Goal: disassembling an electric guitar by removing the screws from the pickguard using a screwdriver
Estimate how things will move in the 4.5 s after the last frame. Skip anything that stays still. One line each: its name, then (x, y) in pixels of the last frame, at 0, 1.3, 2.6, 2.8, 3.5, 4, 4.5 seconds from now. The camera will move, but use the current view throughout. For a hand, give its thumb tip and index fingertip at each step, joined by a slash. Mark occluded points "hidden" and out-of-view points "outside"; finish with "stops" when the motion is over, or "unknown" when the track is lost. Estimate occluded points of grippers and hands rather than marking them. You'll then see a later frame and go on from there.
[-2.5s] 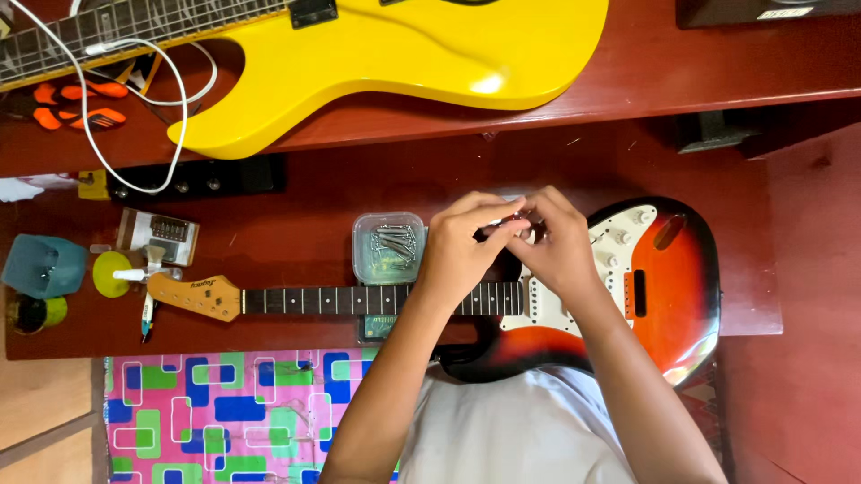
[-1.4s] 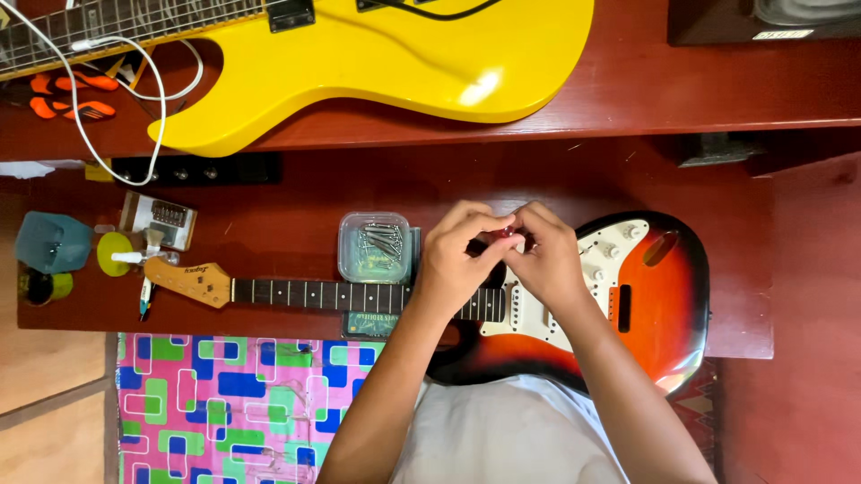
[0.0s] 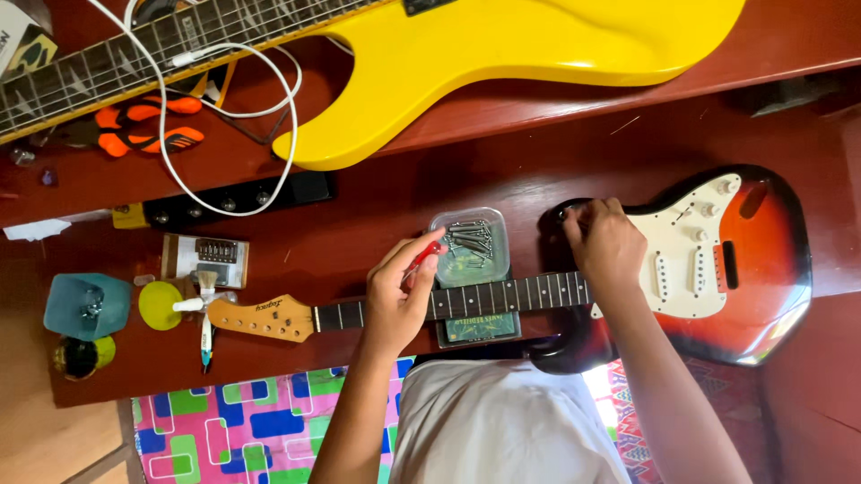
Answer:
small red-handled screwdriver: (424, 255) (512, 326) (655, 377) (681, 360) (670, 333) (656, 346) (667, 342)
left hand: (435, 259)/(445, 230) (512, 328)/(534, 326) (677, 392)/(681, 368) (642, 358)/(649, 335) (599, 320)/(600, 319) (597, 325)/(605, 323) (712, 372)/(724, 363)
right hand: (567, 218)/(583, 227) (601, 333)/(606, 327) (642, 398)/(632, 381) (676, 359)/(661, 360) (680, 329)/(657, 335) (641, 339)/(644, 339) (650, 338)/(649, 349)

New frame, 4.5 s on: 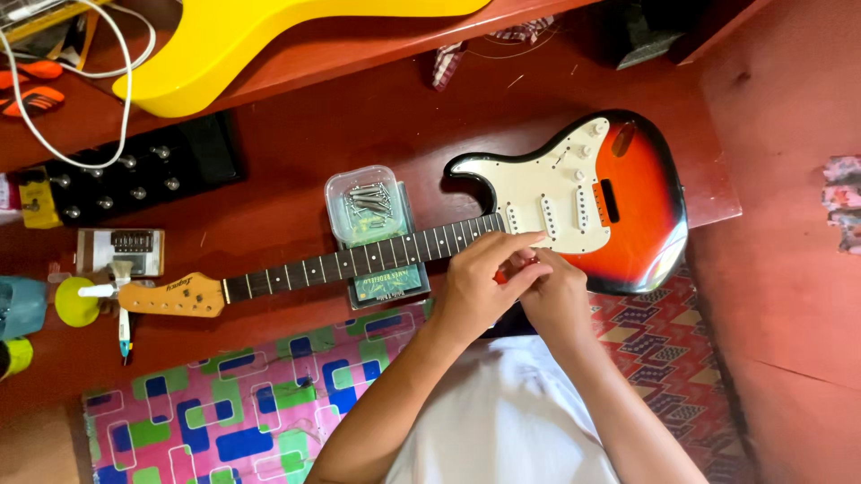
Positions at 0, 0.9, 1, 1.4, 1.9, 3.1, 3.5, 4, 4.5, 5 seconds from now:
small red-handled screwdriver: (525, 255) (525, 250) (525, 249) (522, 247) (519, 245) (517, 253) (505, 210) hidden hidden hidden
left hand: (544, 264)/(548, 252) (534, 257)/(538, 241) (529, 252)/(538, 236) (527, 252)/(536, 233) (529, 251)/(534, 229) (525, 256)/(527, 240) (512, 217)/(520, 189) (349, 259)/(360, 246) (306, 241)/(318, 231) (306, 227)/(320, 219)
right hand: (525, 264)/(527, 275) (523, 262)/(529, 254) (523, 264)/(527, 256) (520, 261)/(525, 256) (517, 260)/(518, 254) (514, 259)/(520, 261) (507, 251)/(518, 227) (455, 254)/(449, 244) (380, 219)/(379, 218) (355, 211)/(354, 209)

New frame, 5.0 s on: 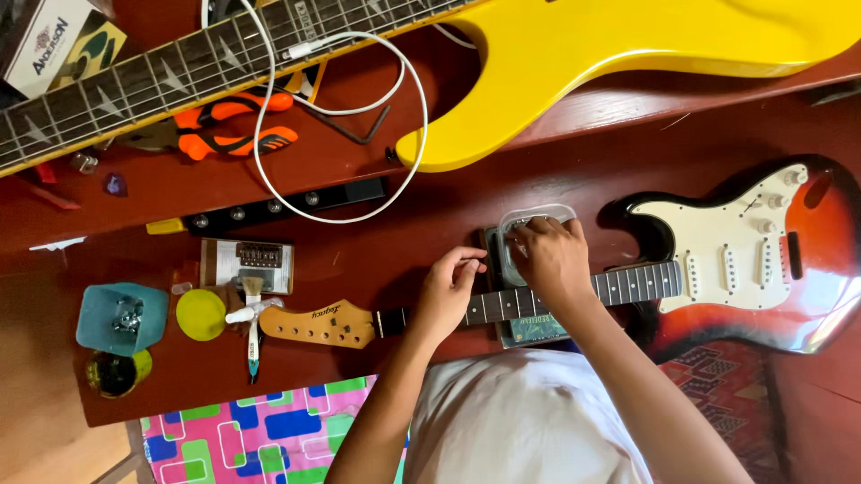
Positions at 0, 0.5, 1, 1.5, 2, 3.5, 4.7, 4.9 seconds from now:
small red-handled screwdriver: hidden hidden hidden (823, 270) (847, 267) outside outside outside
small silver screw: hidden hidden (737, 268) (797, 170) (788, 174) hidden (803, 174) (801, 173)
left hand: (471, 263)/(484, 255) (487, 265)/(508, 251) (745, 271)/(759, 270) (843, 260)/(845, 253) (858, 254)/outside outside (793, 179)/(800, 179) (791, 181)/(798, 178)
right hand: (514, 245)/(515, 242) (517, 251)/(527, 251) (726, 267)/(723, 265) (802, 171)/(803, 168) (791, 177)/(798, 173) outside outside outside

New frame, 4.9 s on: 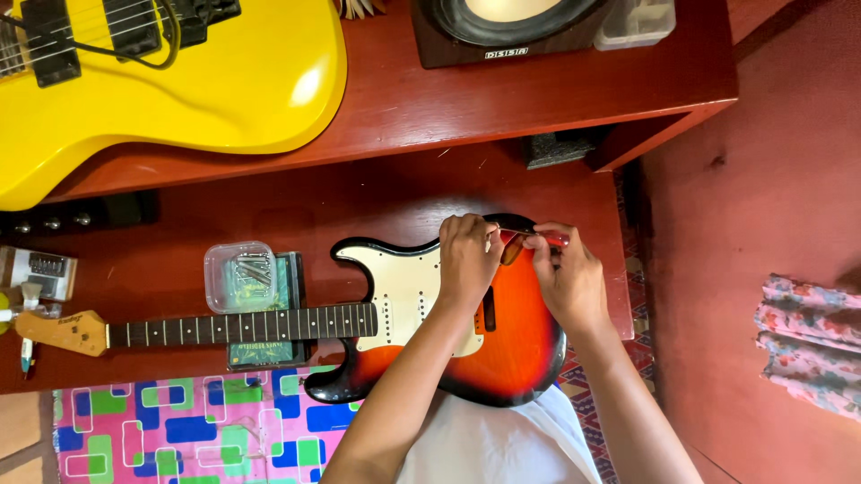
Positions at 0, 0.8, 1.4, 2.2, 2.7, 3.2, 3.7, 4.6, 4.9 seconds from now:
small red-handled screwdriver: (541, 238) (540, 233) (534, 226) (532, 221) (536, 223) (534, 222) stops
left hand: (493, 235)/(495, 233) (493, 235)/(495, 231) (494, 233)/(496, 229) (495, 232)/(495, 230) (495, 232)/(496, 230) (495, 233)/(496, 228) (495, 233)/(495, 228) (536, 225)/(540, 214) (530, 233)/(536, 214)
right hand: (536, 238)/(538, 235) (539, 233)/(539, 230) (521, 227)/(544, 230) (525, 216)/(530, 214) (535, 215)/(538, 215) (529, 214)/(535, 214) (520, 216)/(531, 216) (526, 230)/(531, 236) (531, 232)/(530, 229)

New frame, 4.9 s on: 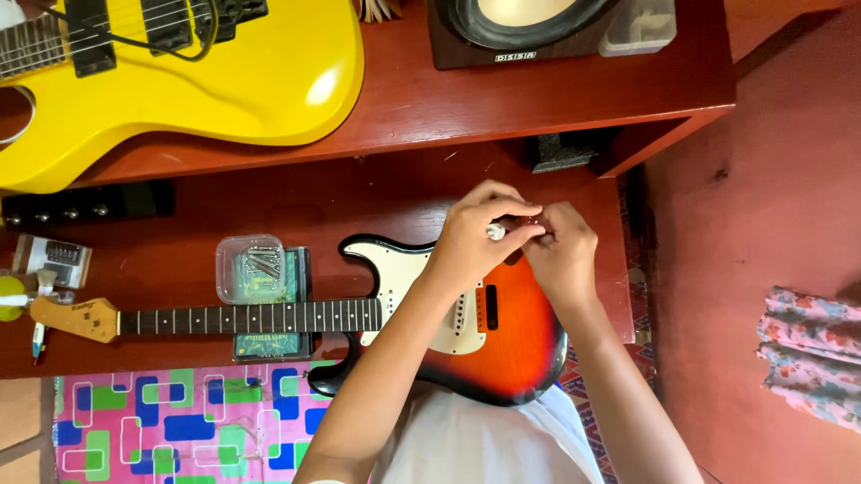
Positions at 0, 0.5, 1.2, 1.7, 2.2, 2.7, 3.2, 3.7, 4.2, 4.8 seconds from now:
left hand: (534, 229)/(540, 210) (513, 239)/(524, 205) (474, 276)/(481, 235) (476, 278)/(481, 233) (476, 275)/(481, 231) (476, 275)/(481, 231) (478, 222)/(499, 194) (530, 219)/(535, 209) (542, 226)/(546, 219) (540, 239)/(541, 226)
right hand: (535, 232)/(534, 229) (515, 220)/(525, 218) (528, 220)/(523, 193) (506, 221)/(528, 225) (522, 223)/(534, 218) (525, 228)/(531, 222) (508, 219)/(523, 215) (533, 222)/(532, 221) (534, 222)/(542, 225) (526, 226)/(536, 229)

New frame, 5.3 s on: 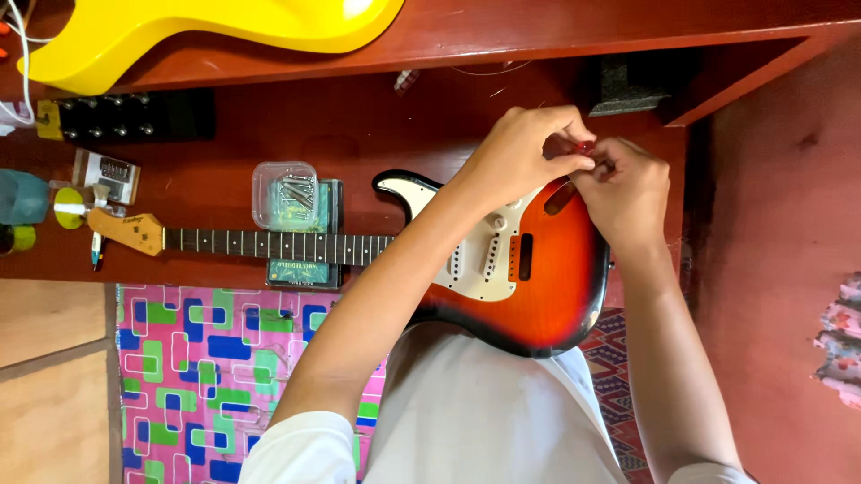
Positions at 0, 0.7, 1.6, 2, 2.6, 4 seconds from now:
small red-handled screwdriver: (581, 149) (485, 141) (412, 202) (380, 222) (340, 261) (351, 279)
left hand: (590, 166)/(594, 143) (500, 156)/(504, 124) (414, 188)/(410, 163) (381, 210)/(383, 185) (346, 252)/(357, 227) (359, 267)/(372, 244)
right hand: (581, 165)/(587, 168) (561, 187)/(552, 174) (550, 205)/(544, 189) (503, 266)/(502, 255) (490, 273)/(504, 265) (482, 297)/(494, 275)

